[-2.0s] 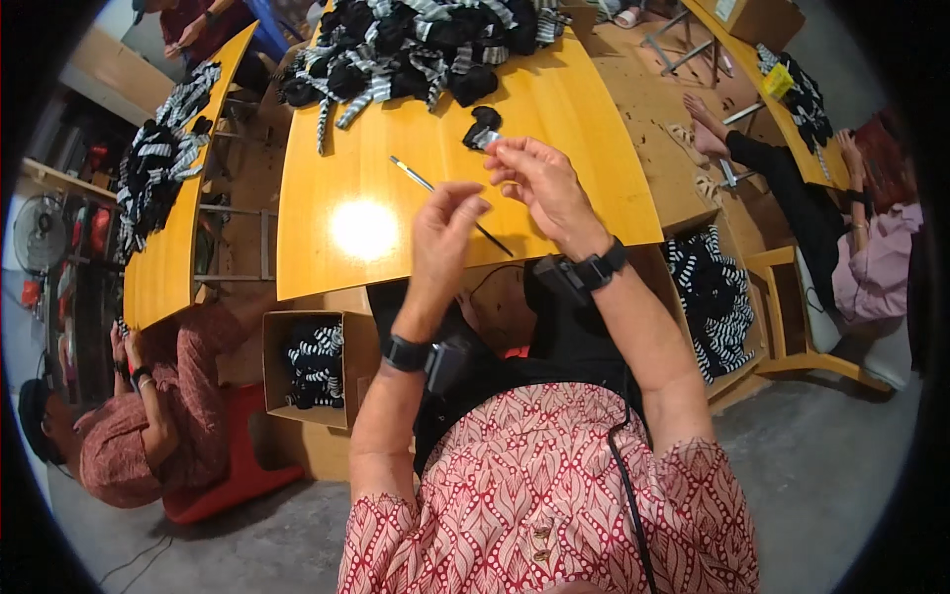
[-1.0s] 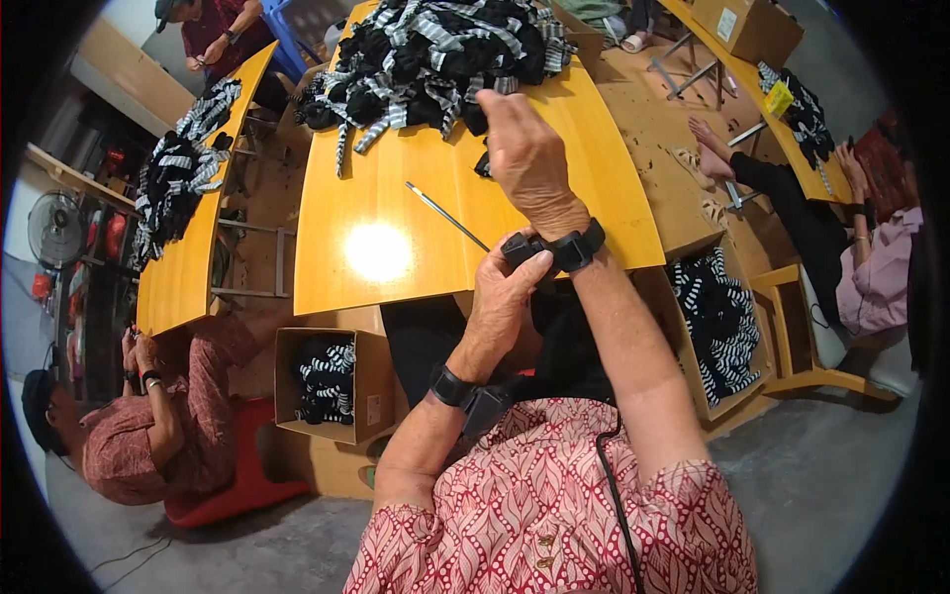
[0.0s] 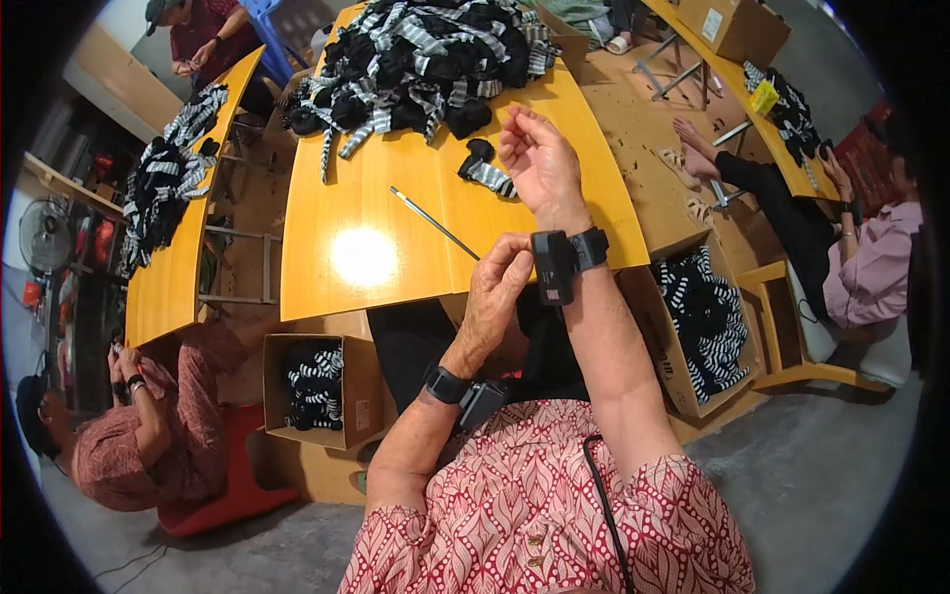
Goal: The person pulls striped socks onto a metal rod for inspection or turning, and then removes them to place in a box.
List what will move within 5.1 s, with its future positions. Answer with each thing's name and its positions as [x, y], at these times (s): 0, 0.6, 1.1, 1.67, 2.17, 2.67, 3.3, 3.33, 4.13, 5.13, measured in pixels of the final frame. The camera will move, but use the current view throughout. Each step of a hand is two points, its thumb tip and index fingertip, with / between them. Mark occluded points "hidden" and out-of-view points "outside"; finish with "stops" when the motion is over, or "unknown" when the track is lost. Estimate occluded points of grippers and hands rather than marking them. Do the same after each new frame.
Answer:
black and white striped sock: [479, 169] [479, 169] [479, 169] [479, 169] [483, 171] [450, 189] [467, 231] [469, 232] [506, 280] [521, 291]
thin dark metal rod: [436, 224] [436, 224] [436, 224] [435, 229] [543, 160] [514, 183] [504, 179] stops
left hand: [528, 252]/[541, 246] [532, 257]/[536, 254] [500, 257]/[499, 244] [395, 247]/[402, 239] [475, 191]/[477, 169] [445, 204]/[443, 196] [467, 240]/[462, 226] [464, 241]/[458, 227] [496, 304]/[492, 301] [514, 312]/[511, 304]
right hand: [526, 113]/[519, 111] [544, 123]/[537, 119] [498, 173]/[498, 171] [476, 235]/[481, 232] [569, 182]/[560, 173] [523, 174]/[516, 167] [482, 238]/[477, 232] [486, 241]/[480, 234] [516, 304]/[518, 300] [531, 307]/[530, 305]

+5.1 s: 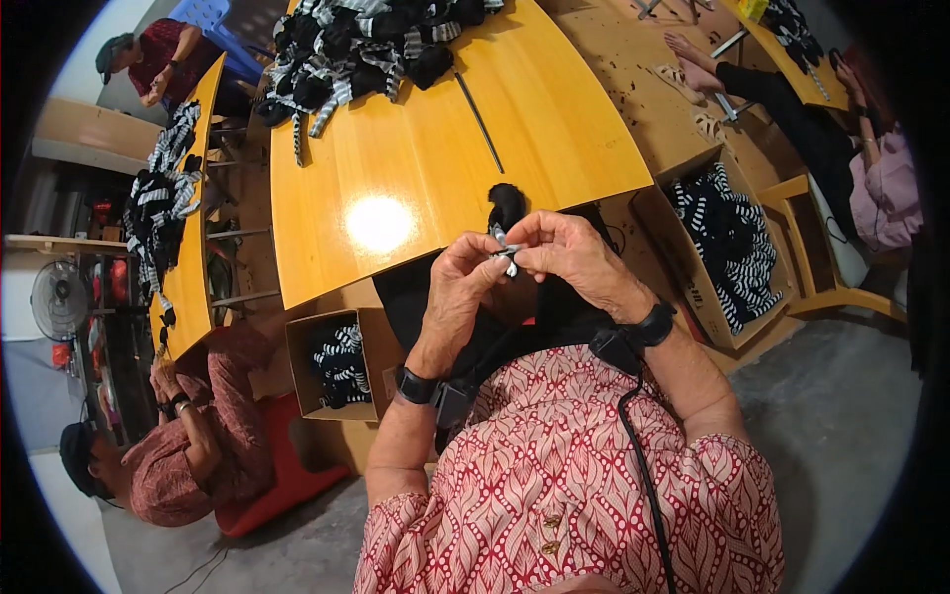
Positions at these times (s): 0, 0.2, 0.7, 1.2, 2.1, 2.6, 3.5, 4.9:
black and white striped sock: [503, 235] [508, 232] [508, 240] [503, 236] [503, 229] [487, 231] [492, 234] [488, 252]
left hand: [506, 258]/[502, 250] [508, 255]/[503, 249] [500, 254]/[499, 253] [494, 250]/[493, 239] [500, 264]/[499, 252] [476, 248]/[469, 241] [476, 262]/[478, 244] [467, 252]/[482, 258]

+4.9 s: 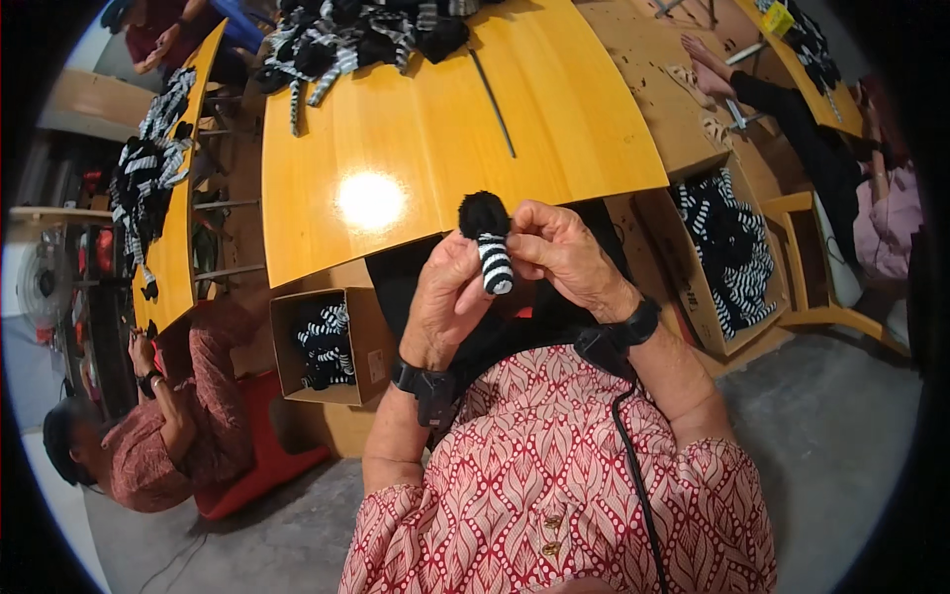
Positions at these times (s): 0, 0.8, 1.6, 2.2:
black and white striped sock: [490, 242] [458, 236] [494, 231] [498, 233]
left hand: [467, 241]/[482, 248] [443, 239]/[449, 217] [478, 230]/[486, 215] [485, 232]/[493, 215]
right hand: [507, 236]/[512, 244] [618, 214]/[610, 212] [695, 226]/[685, 229] [763, 225]/[760, 223]

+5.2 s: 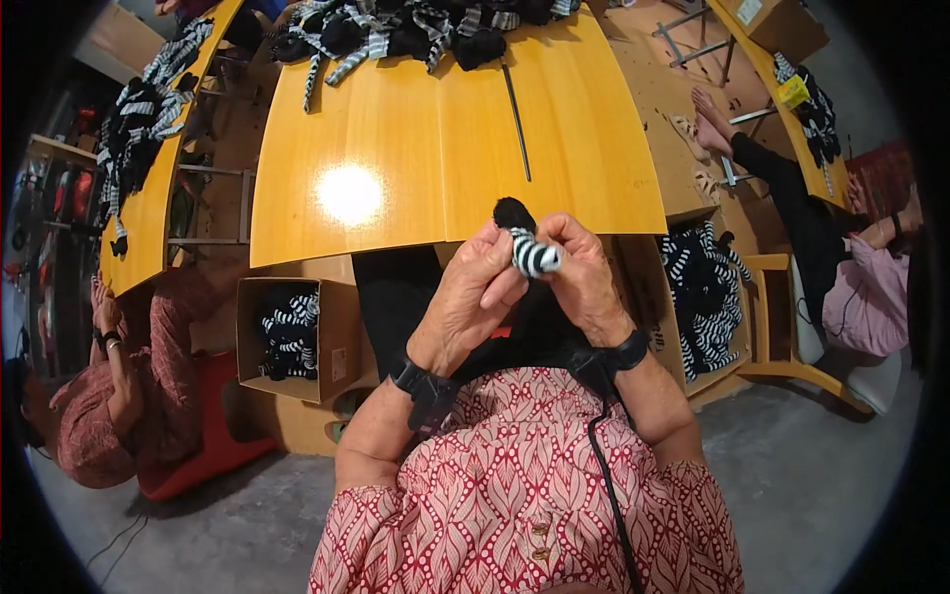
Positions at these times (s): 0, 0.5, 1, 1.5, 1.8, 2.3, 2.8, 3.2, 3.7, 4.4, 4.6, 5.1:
black and white striped sock: [524, 242] [532, 234] [587, 239] [562, 235] [549, 230] [542, 223] [525, 205] [498, 214] [482, 245] [460, 206] [446, 196] [416, 190]
thin dark metal rod: [517, 120] [517, 120] [517, 120] [517, 120] [517, 120] [517, 120] [517, 120] [517, 120] [517, 120] [504, 118] [506, 105] [542, 130]
left hand: [500, 230]/[514, 231] [531, 239]/[522, 228] [583, 239]/[586, 216] [558, 236]/[549, 227] [545, 235]/[534, 225] [526, 218]/[522, 217] [541, 231]/[529, 173] [497, 192]/[492, 190] [482, 231]/[489, 218] [469, 219]/[444, 166] [456, 209]/[428, 158] [427, 200]/[395, 152]
right hand: [541, 232]/[540, 238] [552, 238]/[558, 247] [601, 226]/[593, 237] [583, 239]/[572, 251] [566, 231]/[568, 243] [551, 215]/[553, 228] [539, 188]/[540, 204] [517, 208]/[525, 223] [503, 235]/[513, 220] [511, 135]/[528, 105] [503, 111]/[525, 86] [567, 144]/[569, 144]

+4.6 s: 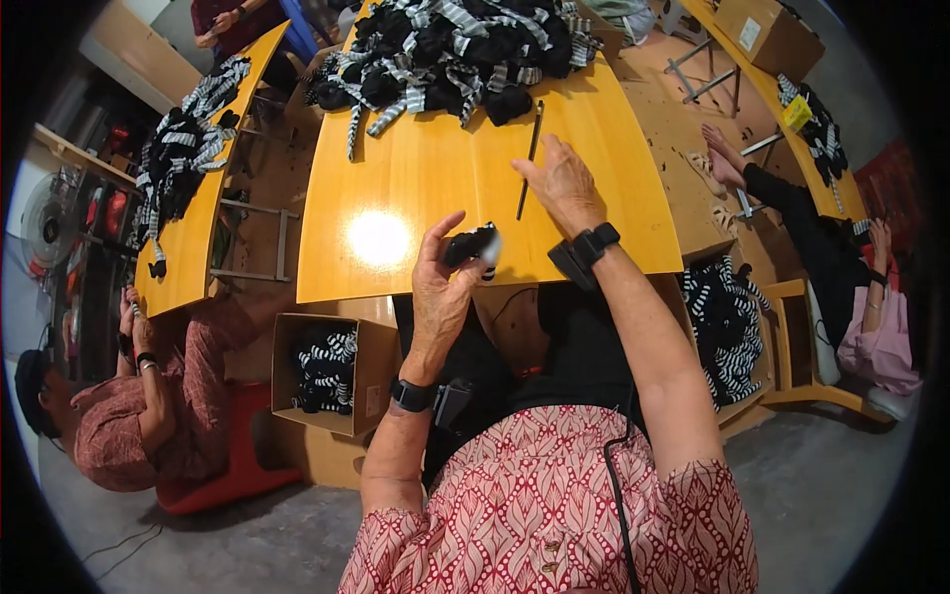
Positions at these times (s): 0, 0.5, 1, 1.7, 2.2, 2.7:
black and white striped sock: [478, 248] [451, 242] [506, 263] [514, 265] [513, 261] [516, 256]
thin dark metal rod: [530, 160] [563, 183] [519, 196] [490, 216] [488, 223] [488, 227]
left hand: [487, 260]/[461, 213] [461, 252]/[432, 208] [502, 279]/[485, 220] [505, 267]/[507, 262] [505, 262]/[499, 255] [510, 262]/[500, 256]
right hand: [527, 166]/[546, 141] [586, 195]/[588, 195] [535, 262]/[538, 255] [529, 256]/[533, 242] [531, 262]/[534, 249] [533, 262]/[539, 252]

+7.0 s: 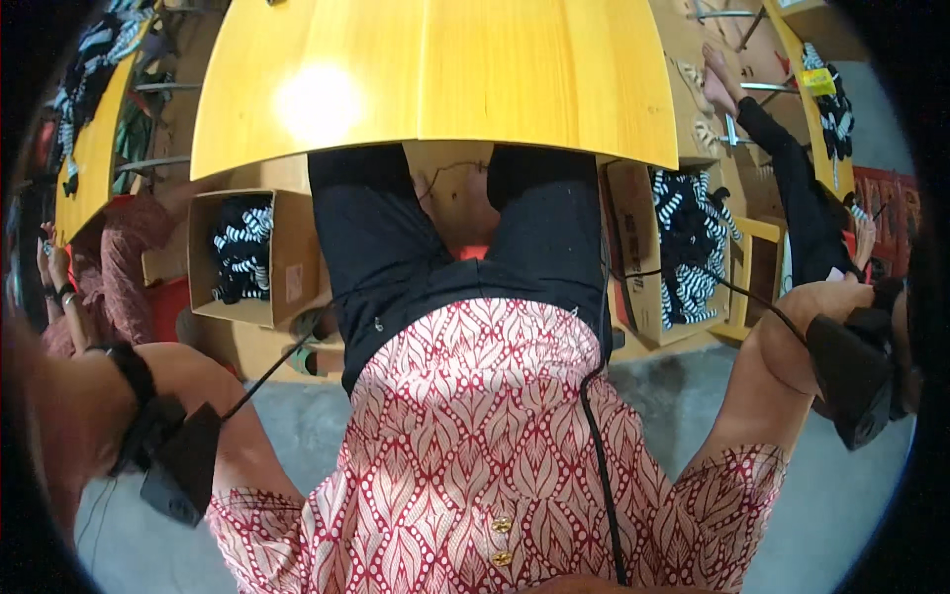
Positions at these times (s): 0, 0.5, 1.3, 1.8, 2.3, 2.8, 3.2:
black and white striped sock: hidden [457, 103] [455, 77] [462, 67] [473, 67] [473, 75] [486, 80]
thin dark metal rod: hidden [453, 30] [526, 106] [562, 130] [546, 134] [576, 140] [549, 156]
right hand: [864, 166]/[830, 127] [489, 113]/[479, 110] [587, 172]/[562, 123] [614, 204]/[590, 155] [597, 192]/[574, 144] [631, 219]/[614, 167] [601, 210]/[575, 164]

